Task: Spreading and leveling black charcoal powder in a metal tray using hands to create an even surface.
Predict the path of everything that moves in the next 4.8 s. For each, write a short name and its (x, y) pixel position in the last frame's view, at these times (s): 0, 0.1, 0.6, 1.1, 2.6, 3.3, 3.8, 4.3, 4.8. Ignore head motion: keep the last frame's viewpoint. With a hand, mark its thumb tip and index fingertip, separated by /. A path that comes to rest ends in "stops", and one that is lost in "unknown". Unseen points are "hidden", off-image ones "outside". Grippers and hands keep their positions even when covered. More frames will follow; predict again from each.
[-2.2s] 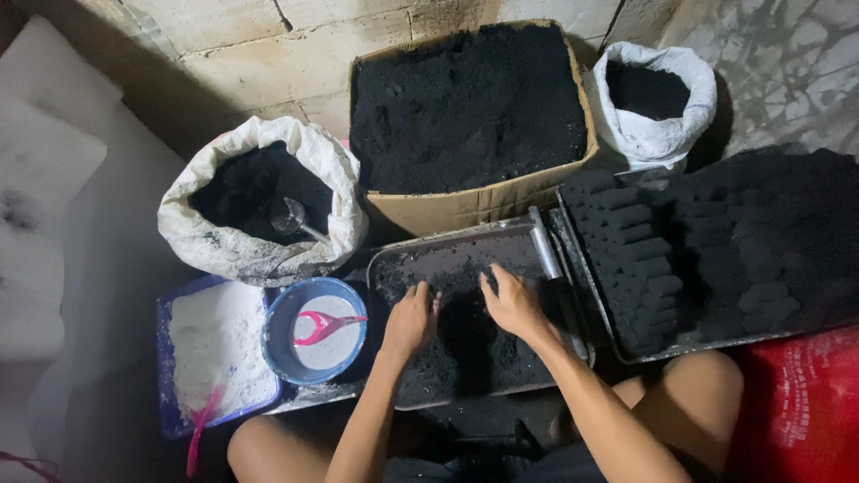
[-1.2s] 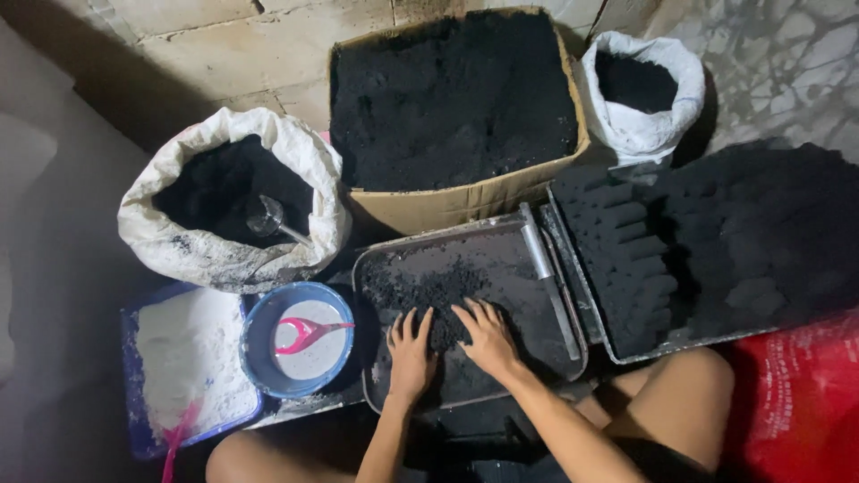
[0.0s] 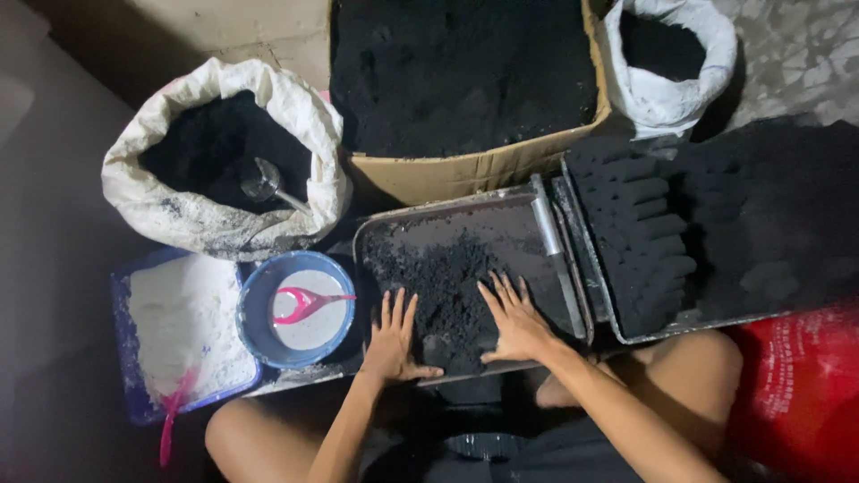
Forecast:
pile of crumbly black charcoal mixture: (450, 295) (449, 293) (445, 290) (438, 285) (452, 303) (451, 296) (434, 283) (429, 276) (449, 282)
left hand: (441, 378)/(416, 298) (441, 375)/(416, 297) (446, 364)/(417, 295) (447, 339)/(412, 287) (422, 300)/(416, 278) (403, 308)/(398, 274) (418, 305)/(403, 276) (424, 307)/(400, 274) (497, 333)/(448, 279)
right hand: (483, 363)/(477, 285) (474, 357)/(476, 281) (467, 372)/(467, 287) (453, 327)/(459, 284) (481, 286)/(481, 257) (488, 273)/(491, 250) (430, 283)/(449, 244) (445, 307)/(434, 280) (476, 263)/(487, 243)

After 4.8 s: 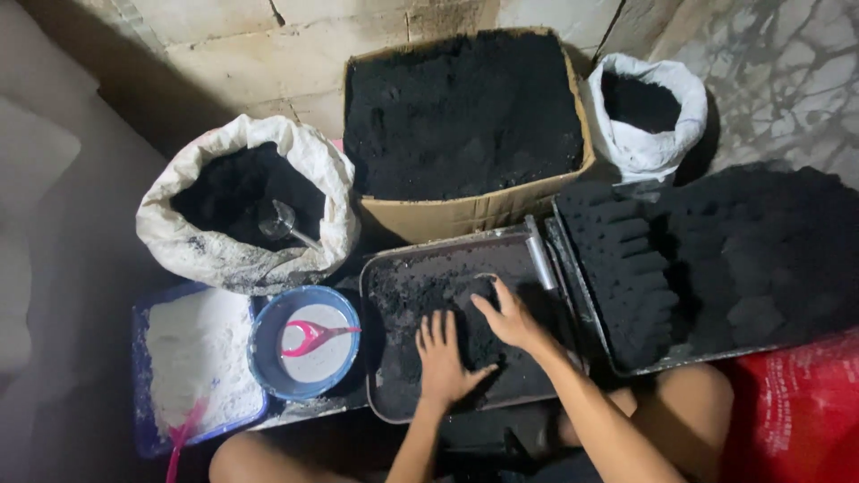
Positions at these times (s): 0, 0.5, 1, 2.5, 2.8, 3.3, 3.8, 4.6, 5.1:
pile of crumbly black charcoal mixture: (450, 315) (459, 324) (454, 333) (451, 330) (450, 329) (454, 327) (446, 318) (426, 318) (452, 323)
left hand: (496, 365)/(449, 313) (442, 337)/(441, 322) (441, 340)/(440, 297) (405, 329)/(400, 293) (397, 317)/(402, 306) (408, 338)/(412, 302) (421, 335)/(404, 309) (416, 331)/(404, 304) (486, 371)/(453, 322)
right hand: (475, 297)/(485, 279) (481, 297)/(491, 282) (470, 305)/(476, 282) (494, 279)/(495, 269) (496, 275)/(497, 273) (495, 319)/(500, 305) (479, 321)/(501, 287) (438, 333)/(441, 322) (478, 304)/(500, 276)

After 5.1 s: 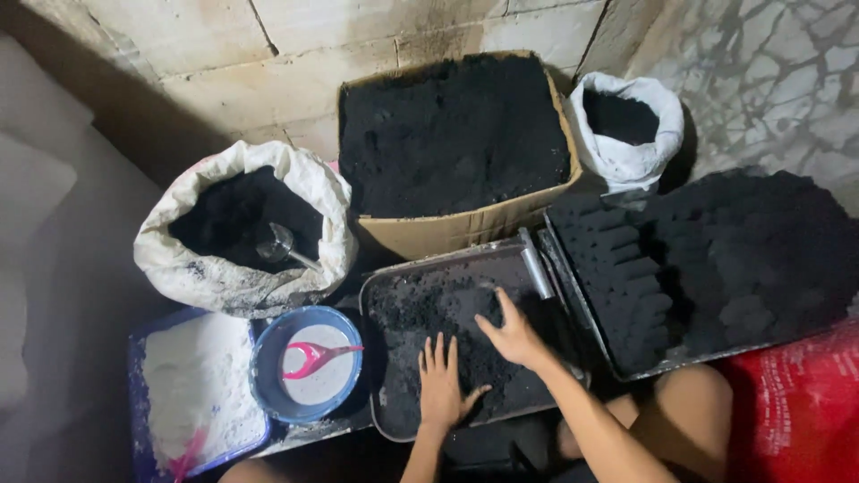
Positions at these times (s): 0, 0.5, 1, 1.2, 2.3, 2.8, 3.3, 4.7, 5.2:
pile of crumbly black charcoal mixture: (454, 338) (458, 347) (459, 350) (461, 349) (461, 344) (456, 335) (433, 328) (448, 330) (455, 345)
left hand: (490, 385)/(454, 337) (436, 368)/(439, 352) (423, 351)/(423, 314) (413, 331)/(420, 309) (422, 337)/(424, 329) (426, 364)/(406, 335) (440, 361)/(413, 331) (460, 363)/(435, 329) (428, 340)/(421, 344)
right hand: (478, 318)/(498, 289) (472, 311)/(488, 293) (488, 313)/(486, 292) (490, 297)/(497, 279) (503, 294)/(503, 302) (469, 378)/(503, 323) (446, 395)/(435, 338) (474, 322)/(484, 304) (480, 310)/(489, 306)

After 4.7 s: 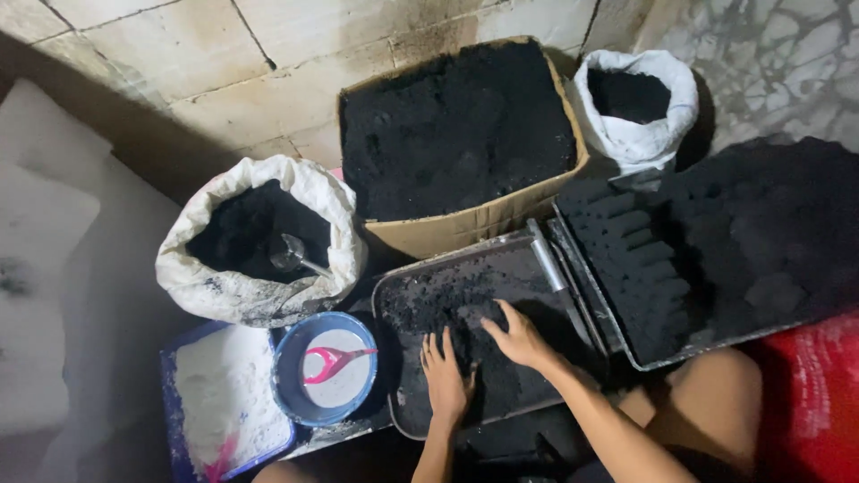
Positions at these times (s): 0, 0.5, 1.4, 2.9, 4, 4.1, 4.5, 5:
pile of crumbly black charcoal mixture: (460, 329) (468, 343) (466, 342) (469, 339) (448, 337) (443, 336) (440, 341) (445, 353)
left hand: (475, 361)/(447, 328) (441, 339)/(435, 343) (439, 310)/(433, 319) (441, 324)/(436, 320) (435, 343)/(411, 319) (433, 343)/(412, 321) (425, 345)/(414, 339) (426, 352)/(415, 345)
right hand: (484, 319)/(495, 300) (491, 307)/(500, 302) (488, 285)/(496, 282) (493, 300)/(494, 288) (429, 307)/(425, 284) (423, 299)/(421, 271) (387, 310)/(378, 283) (397, 315)/(392, 287)

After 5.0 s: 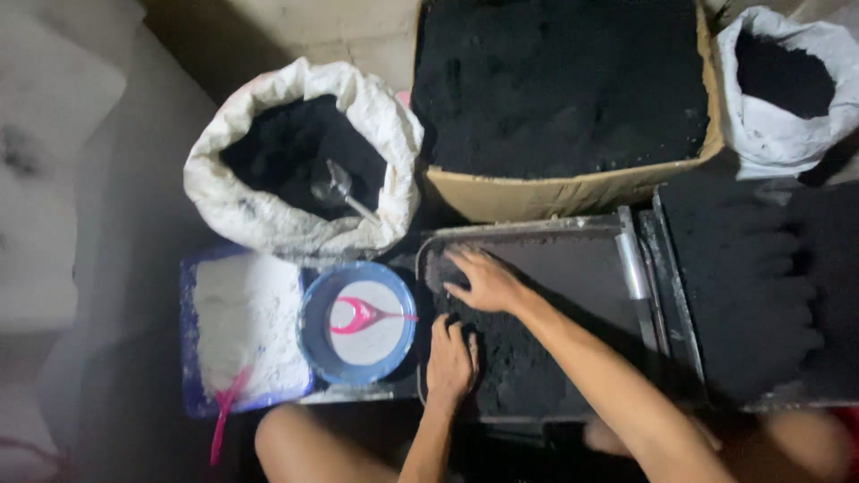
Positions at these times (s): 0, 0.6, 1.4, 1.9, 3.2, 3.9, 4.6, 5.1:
pile of crumbly black charcoal mixture: (494, 342) (491, 323) (495, 336) (502, 330) (528, 333) (522, 339) (533, 336) (533, 337)
left hand: (472, 335)/(460, 324) (428, 390)/(443, 392) (482, 393)/(460, 365) (503, 387)/(469, 347) (516, 336)/(504, 328) (490, 332)/(487, 303) (499, 331)/(504, 294) (500, 339)/(494, 307)
right hand: (446, 286)/(445, 251) (459, 378)/(429, 359) (505, 397)/(527, 318) (509, 397)/(543, 318) (567, 308)/(579, 293) (568, 298)/(569, 306) (563, 308)/(568, 298) (579, 311)/(575, 304)

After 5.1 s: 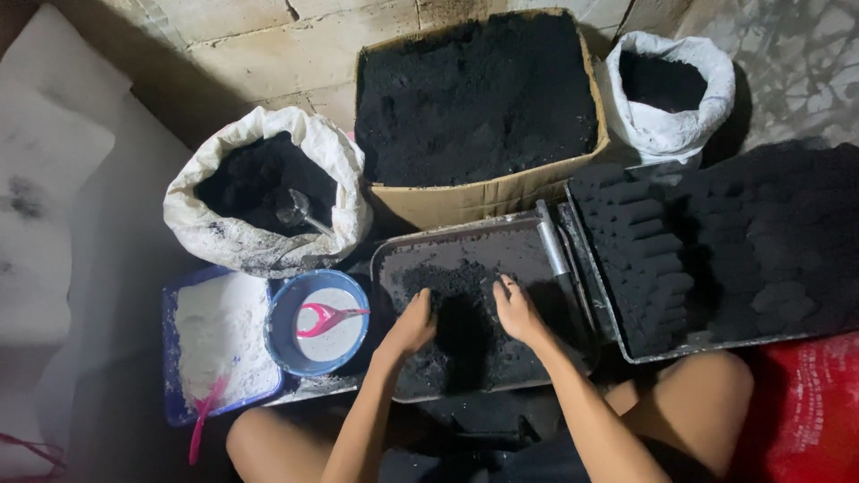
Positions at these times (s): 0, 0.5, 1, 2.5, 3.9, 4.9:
pile of crumbly black charcoal mixture: (464, 311) (461, 312) (465, 313) (452, 302) (453, 304) (439, 310)
left hand: (433, 314)/(429, 290) (435, 311)/(428, 319) (426, 318)/(427, 285) (427, 304)/(419, 282) stops
right hand: (497, 284)/(502, 283) (493, 283)/(499, 284) (504, 298)/(512, 290) (480, 291)/(485, 280) (492, 288)/(494, 284) (449, 324)/(451, 311)

